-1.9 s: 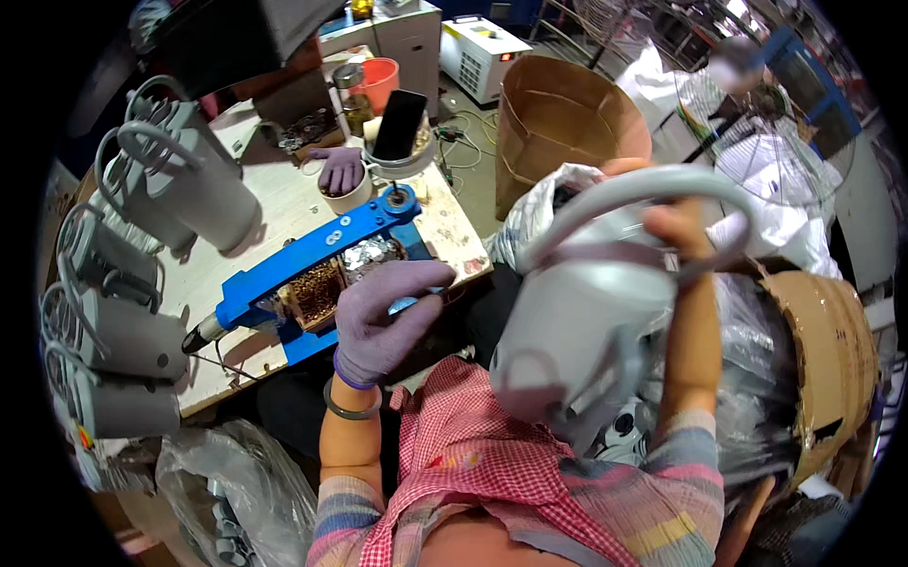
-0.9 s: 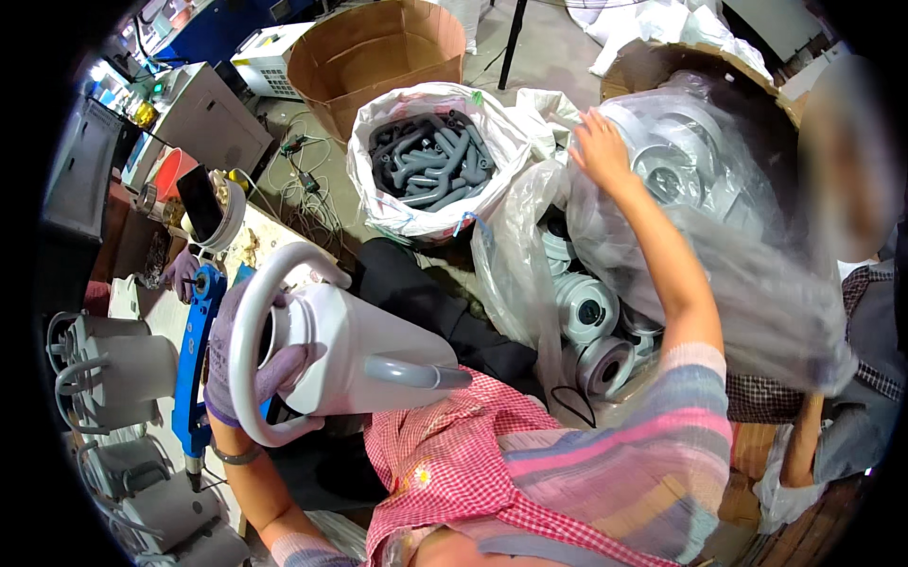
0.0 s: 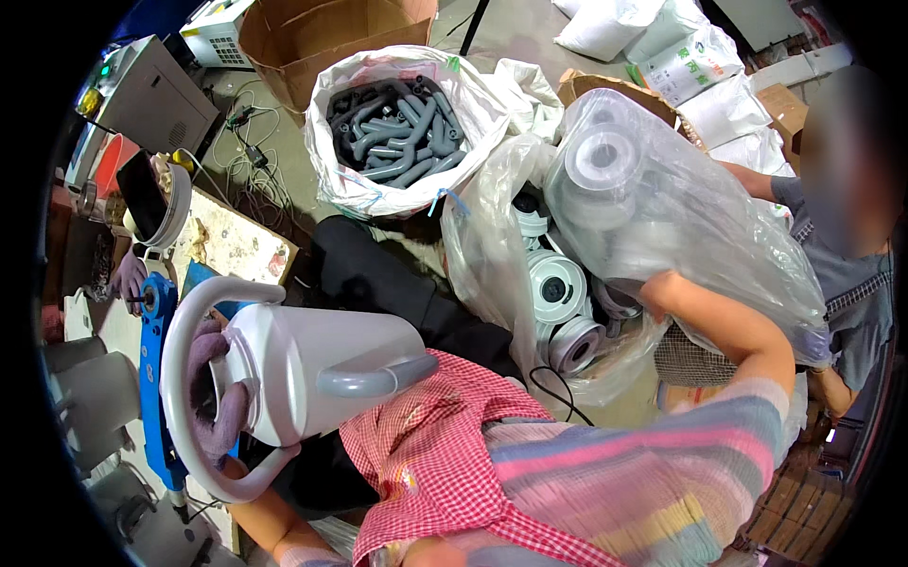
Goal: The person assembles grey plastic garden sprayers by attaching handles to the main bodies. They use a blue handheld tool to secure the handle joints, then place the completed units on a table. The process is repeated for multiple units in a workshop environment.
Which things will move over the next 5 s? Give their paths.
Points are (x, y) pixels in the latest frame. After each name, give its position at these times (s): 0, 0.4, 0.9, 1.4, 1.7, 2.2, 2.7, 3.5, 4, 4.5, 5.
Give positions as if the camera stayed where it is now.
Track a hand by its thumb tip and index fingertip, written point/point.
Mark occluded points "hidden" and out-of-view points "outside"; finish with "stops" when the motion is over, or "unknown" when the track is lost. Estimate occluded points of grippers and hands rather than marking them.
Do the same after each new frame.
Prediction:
grey plastic jug with dark side handle: (319, 371) (327, 405) (333, 414) (292, 386) (287, 382) (238, 473) outside (280, 528) outside outside outside
round grey base cap: (553, 288) (553, 288) (553, 288) (544, 290) (542, 261) (416, 347) (253, 473) (261, 354) (249, 435) (306, 479) (308, 515)
clear plastic bag of base caps: (674, 220) (673, 206) (743, 192) (743, 192) (743, 192) hidden hidden hidden hidden hidden hidden
left hand: (237, 395)/(218, 338) (278, 435)/(242, 382) (257, 436)/(226, 387) (184, 445)/(183, 426) (231, 480)/(210, 462) (267, 552)/(250, 537) (300, 563)/(283, 550) outside outside outside outside
right hand: (658, 318)/(656, 304) (640, 212)/(625, 182) (571, 122)/(564, 101) (520, 279)/(506, 243) (572, 257)/(559, 214) (430, 342)/(415, 317) (344, 491)/(264, 465) (201, 436)/(169, 399) (285, 437)/(264, 434) (172, 444)/(178, 466) (240, 493)/(275, 514)

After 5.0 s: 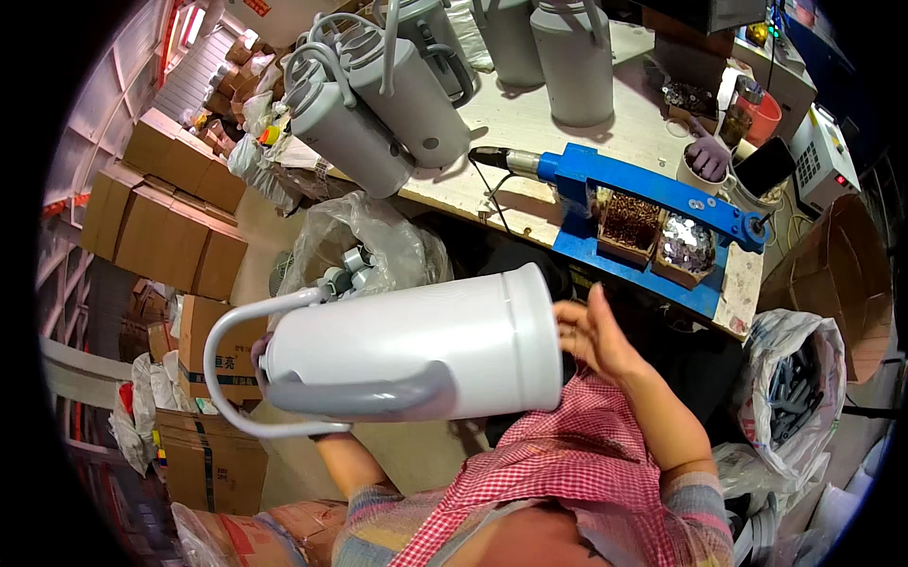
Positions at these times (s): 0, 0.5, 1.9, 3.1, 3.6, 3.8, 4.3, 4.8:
grey plastic jug with dark side handle: (404, 352) (481, 350) (451, 334) (354, 291) (350, 282) stops
round grey base cap: (536, 337) (593, 294) (554, 286) hidden hidden hidden hidden hidden
grey plastic jug body with loop handle: (575, 64) (575, 64) (575, 64) (575, 64) (566, 54) (556, 135) (690, 398) (741, 408)
left hand: (253, 369)/(263, 337) (372, 429)/(350, 432) (326, 379)/(328, 362) (373, 338)/(381, 324) (371, 319)/(401, 303) (412, 269)/(414, 232) (593, 303)/(595, 295) (635, 243)/(627, 221)
right hand: (597, 281)/(540, 299) (584, 252)/(564, 273) (651, 200)/(602, 176) (550, 158)/(547, 114) outside (765, 33)/(754, 62) (817, 410)/(808, 381) (810, 475)/(817, 456)

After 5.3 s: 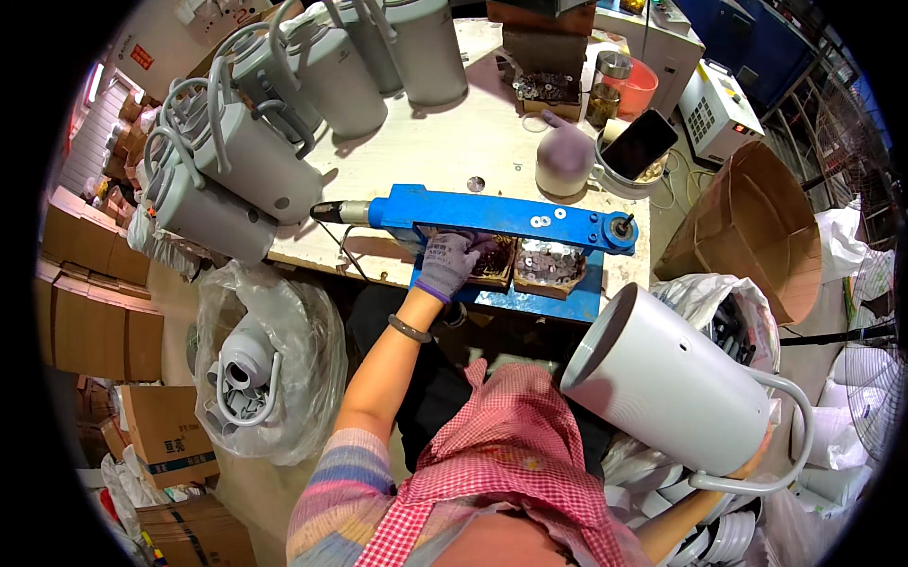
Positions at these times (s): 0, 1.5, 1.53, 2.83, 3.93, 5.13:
grey plastic jug body with loop handle: (670, 384) (661, 365) (659, 364) (658, 366) (526, 251) (485, 207)
left hand: (489, 249)/(489, 242) (530, 245)/(535, 214) (528, 244)/(532, 216) (622, 229)/(623, 204) (436, 243)/(436, 244) (437, 209)/(428, 195)
right hand: (761, 432)/(765, 413) (747, 417)/(752, 400) (749, 418)/(751, 400) (759, 420)/(753, 402) (679, 247)/(669, 224) (704, 350)/(711, 341)

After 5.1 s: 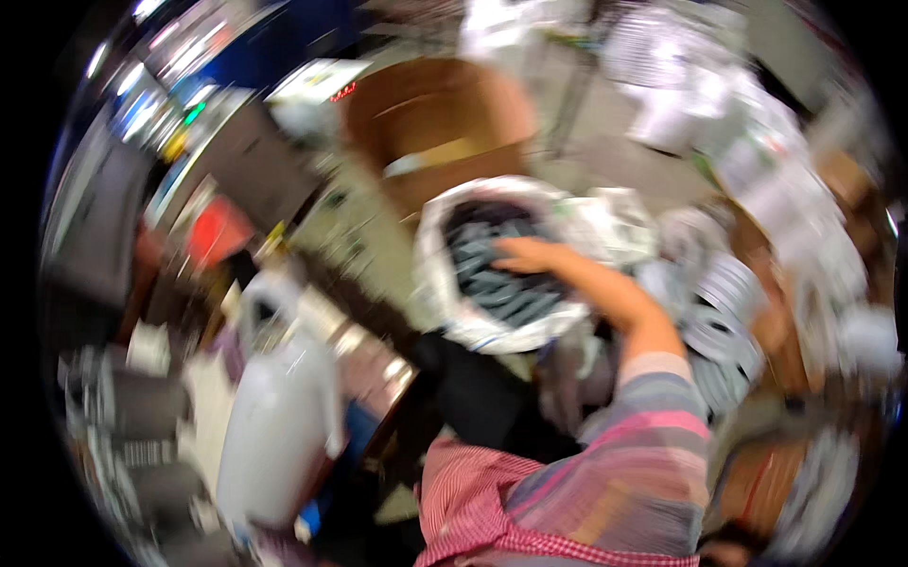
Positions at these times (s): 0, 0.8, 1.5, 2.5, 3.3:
grey plastic jug body with loop handle: (279, 425) (272, 417) (275, 439) (269, 456) (266, 461)
dark grey curved handle: hidden (568, 251) (341, 189) (200, 436) (214, 452)
left hand: (251, 497)/(244, 488) (242, 504)/(242, 492) (243, 506)/(240, 496) (260, 500)/(261, 492) (261, 503)/(261, 497)
right hand: (497, 267)/(494, 251) (558, 286)/(569, 267) (403, 225)/(354, 213) (198, 439)/(207, 425) (214, 452)/(215, 432)

